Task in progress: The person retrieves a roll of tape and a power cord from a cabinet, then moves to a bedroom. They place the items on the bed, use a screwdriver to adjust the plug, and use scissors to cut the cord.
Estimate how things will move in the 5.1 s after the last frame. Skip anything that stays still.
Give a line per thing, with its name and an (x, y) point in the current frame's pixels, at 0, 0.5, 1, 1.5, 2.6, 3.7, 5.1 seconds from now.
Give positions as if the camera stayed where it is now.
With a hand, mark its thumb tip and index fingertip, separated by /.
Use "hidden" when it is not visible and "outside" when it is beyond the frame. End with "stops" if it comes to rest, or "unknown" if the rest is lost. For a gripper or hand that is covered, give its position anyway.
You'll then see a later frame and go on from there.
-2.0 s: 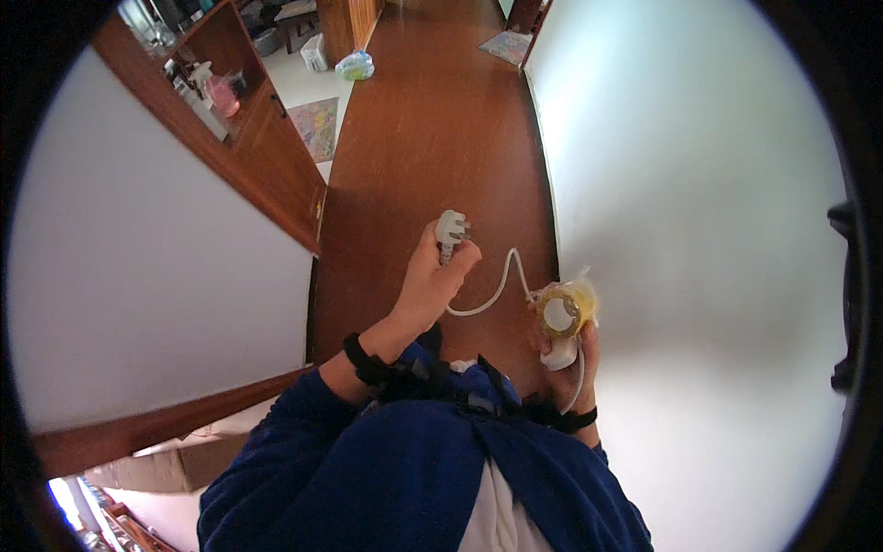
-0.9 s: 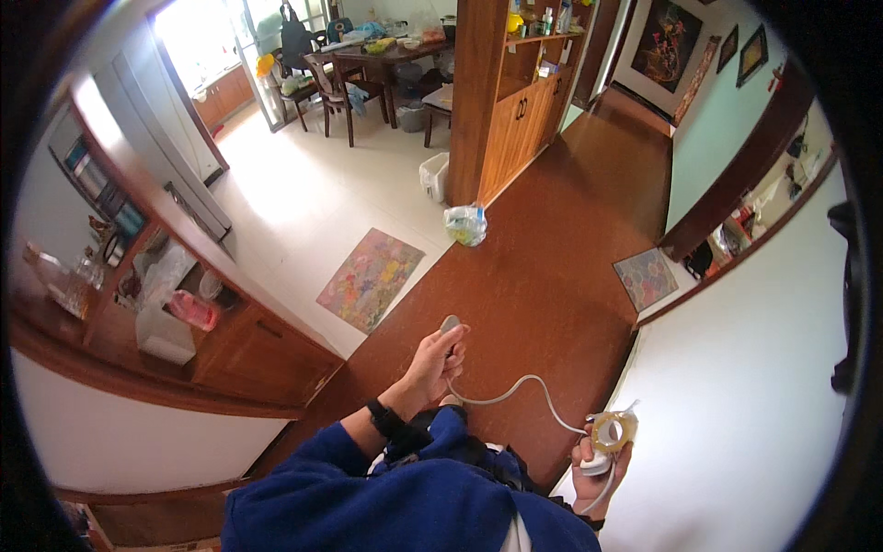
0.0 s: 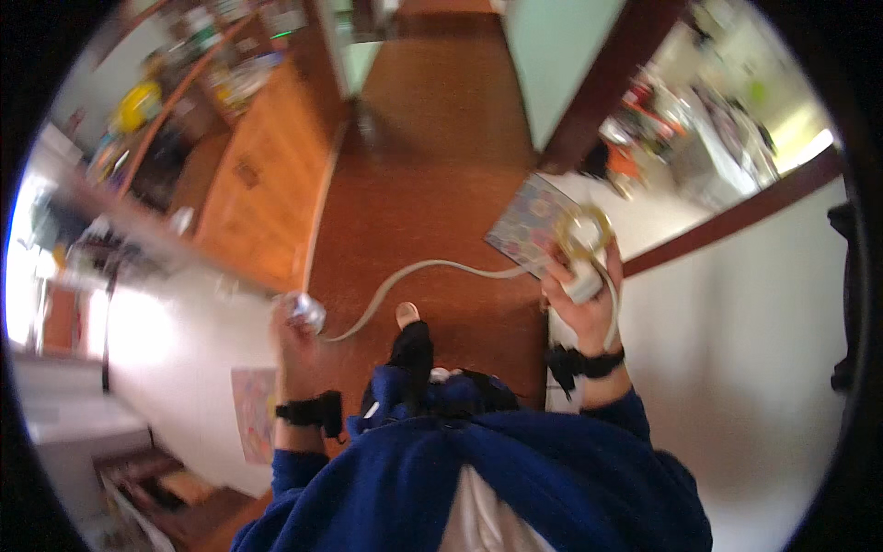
yellow tape roll: (584, 230) (611, 85) (540, 17) (530, 5) outside outside outside
white power cord: (435, 262) (485, 91) (466, 38) (461, 4) outside outside outside
white three-pin plug: (582, 284) (605, 106) (538, 28) (527, 12) outside outside outside
left hand: (278, 300)/(286, 299) (316, 108)/(325, 109) (321, 63)/(323, 69) (394, 7)/(395, 11) outside outside outside
right hand: (610, 238)/(570, 227) (627, 95)/(598, 79) (551, 17)/(534, 16) (538, 5)/(527, 4) outside outside outside

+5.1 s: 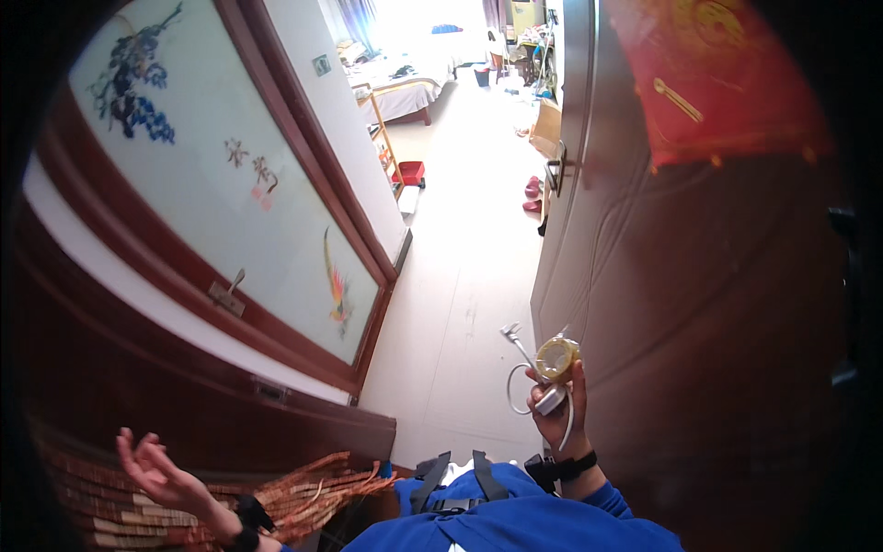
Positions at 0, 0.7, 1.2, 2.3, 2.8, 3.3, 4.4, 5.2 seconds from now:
yellow tape roll: (556, 359) (509, 204) (486, 141) (477, 98) (482, 78) (464, 73) (456, 62) (455, 58)
white power cord: (517, 379) (473, 205) (468, 143) (455, 96) (457, 80) (453, 69) (468, 58) (460, 56)
white three-pin plug: (550, 400) (503, 216) (485, 143) (478, 94) (479, 78) (466, 68) (461, 56) (459, 53)
left hand: (148, 440)/(122, 423) (423, 184)/(425, 178) (440, 110)/(451, 115) (426, 85)/(433, 86) (432, 69)/(436, 71) (439, 60)/(442, 60) (455, 45)/(462, 45) (451, 44)/(455, 45)
right hand: (589, 358)/(555, 355) (504, 159)/(482, 162) (482, 105)/(463, 108) (472, 71)/(465, 76) (475, 59)/(468, 61) (462, 51)/(460, 56) (463, 46)/(465, 47) (486, 47)/(488, 50)

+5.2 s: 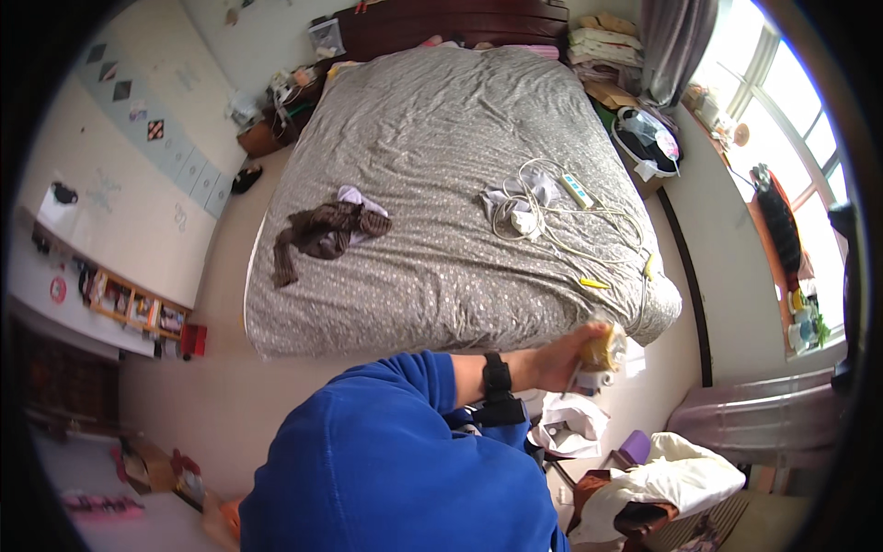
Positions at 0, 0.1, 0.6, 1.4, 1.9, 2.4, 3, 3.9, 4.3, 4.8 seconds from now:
yellow tape roll: (602, 345) (590, 336) (593, 354) (543, 341) (531, 247) (500, 202) (463, 215) stops
white power cord: (568, 386) (562, 382) (576, 415) (538, 393) hidden hidden (440, 245) stops
white three-pin plug: (595, 379) (584, 368) (594, 388) (555, 367) (531, 273) (490, 251) (457, 235) stops
black scissors: hidden hidden hidden hidden hidden (546, 280) (488, 220) hidden hidden hidden
left hand: (606, 325)/(623, 349) (595, 326)/(612, 348) (630, 379)/(635, 388) (518, 352)/(544, 358) (488, 241)/(499, 252) (480, 186)/(486, 191) (368, 272)/(371, 279) (282, 474)/(290, 474) (250, 482)/(259, 481) (216, 502)/(223, 500)
right hand: (654, 520)/(652, 516) (650, 504)/(647, 499) (629, 503)/(620, 497) (592, 452)/(580, 451) (589, 385)/(579, 390) (576, 269)/(569, 280) (499, 224)/(493, 239) (412, 315)/(421, 316) (267, 299)/(272, 296) (242, 361)/(243, 358)

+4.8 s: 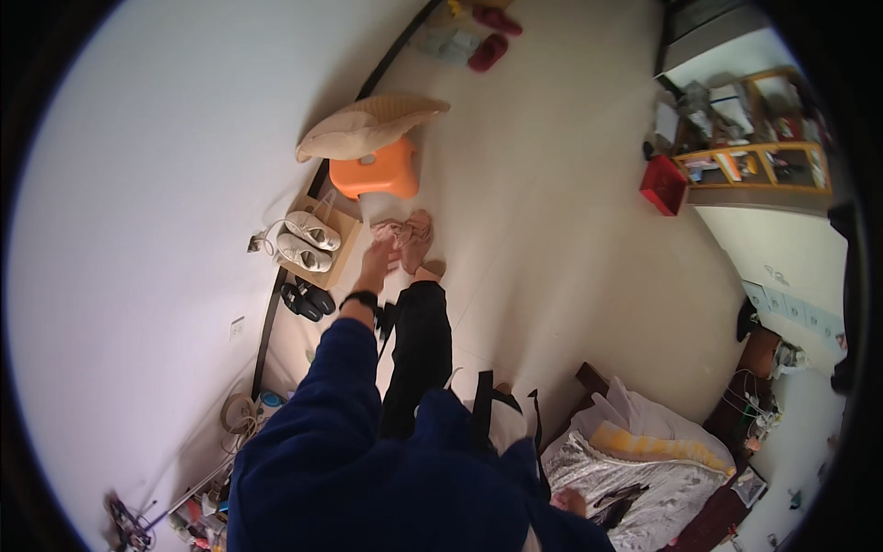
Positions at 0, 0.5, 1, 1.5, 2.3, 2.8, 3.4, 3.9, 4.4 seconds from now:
orange plastic stool: (374, 171) (380, 173) (416, 202) (494, 394) (459, 531) (457, 517) (448, 514) (416, 484) (437, 527)
left hand: (391, 235)/(395, 242) (351, 180)/(367, 186) (377, 166)/(394, 170) (476, 355)/(481, 367) (484, 522)/(471, 514) (475, 513)/(464, 501) (456, 513)/(452, 499) (415, 484)/(406, 475) (451, 524)/(448, 519)
right hand: (561, 494)/(561, 499) (530, 514)/(524, 518) (457, 515)/(451, 518) (389, 510)/(385, 505) outside outside outside outside outside

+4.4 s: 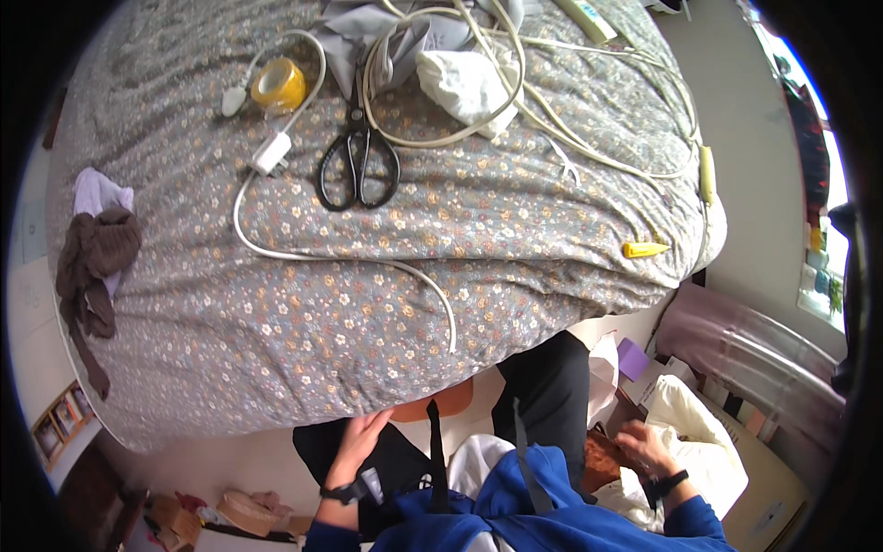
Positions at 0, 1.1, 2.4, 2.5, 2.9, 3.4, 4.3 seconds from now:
left hand: (384, 414)/(390, 406) (414, 354)/(419, 340) (549, 383)/(548, 368) (559, 435)/(566, 416) (486, 472)/(495, 454) (461, 454)/(473, 444) (470, 443)/(497, 421)
right hand: (619, 438)/(620, 435) (741, 357)/(745, 329) (500, 452)/(496, 432) (498, 452)/(491, 435) (520, 476)/(511, 471) (503, 458)/(493, 449) (486, 388)/(484, 382)

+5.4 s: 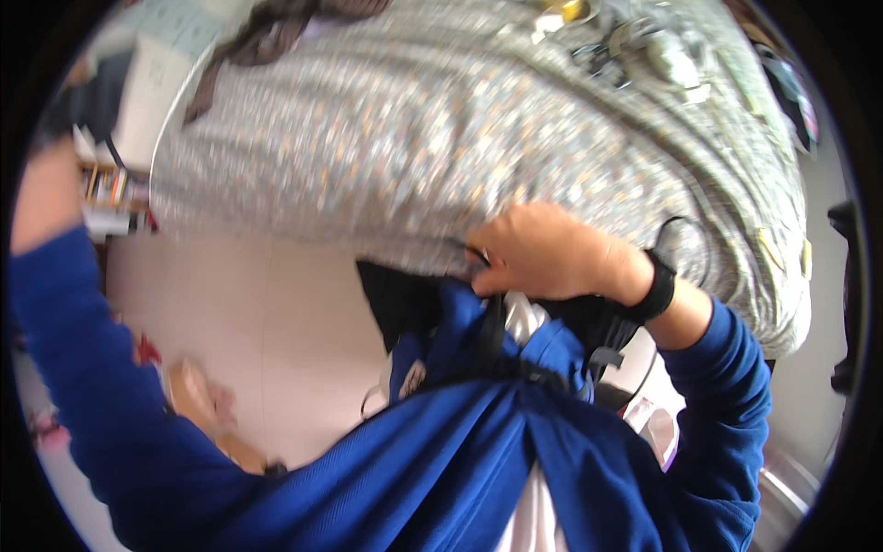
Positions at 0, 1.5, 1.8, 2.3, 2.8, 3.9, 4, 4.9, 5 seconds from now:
yellow tape roll: (563, 10) (563, 10) (563, 10) (557, 8) outside outside stops
white three-pin plug: (548, 25) (537, 7) outside outside outside (579, 13) (559, 4) (598, 13) (599, 12)
black scissors: (603, 58) (615, 73) (683, 43) (703, 53) (740, 76) (680, 68) (644, 79) (651, 76) (651, 76)
yellow screwdriver: (770, 251) (770, 251) (770, 251) (770, 251) (770, 251) (770, 251) (770, 251) (775, 176) (747, 82)
right hand: (478, 292)/(488, 264) (605, 77)/(615, 87) (674, 55)/(678, 54) (714, 63)/(692, 51) (756, 86)/(733, 72) (675, 76)/(671, 69) (638, 93)/(646, 88) (777, 196)/(781, 189) (762, 120)/(766, 99)

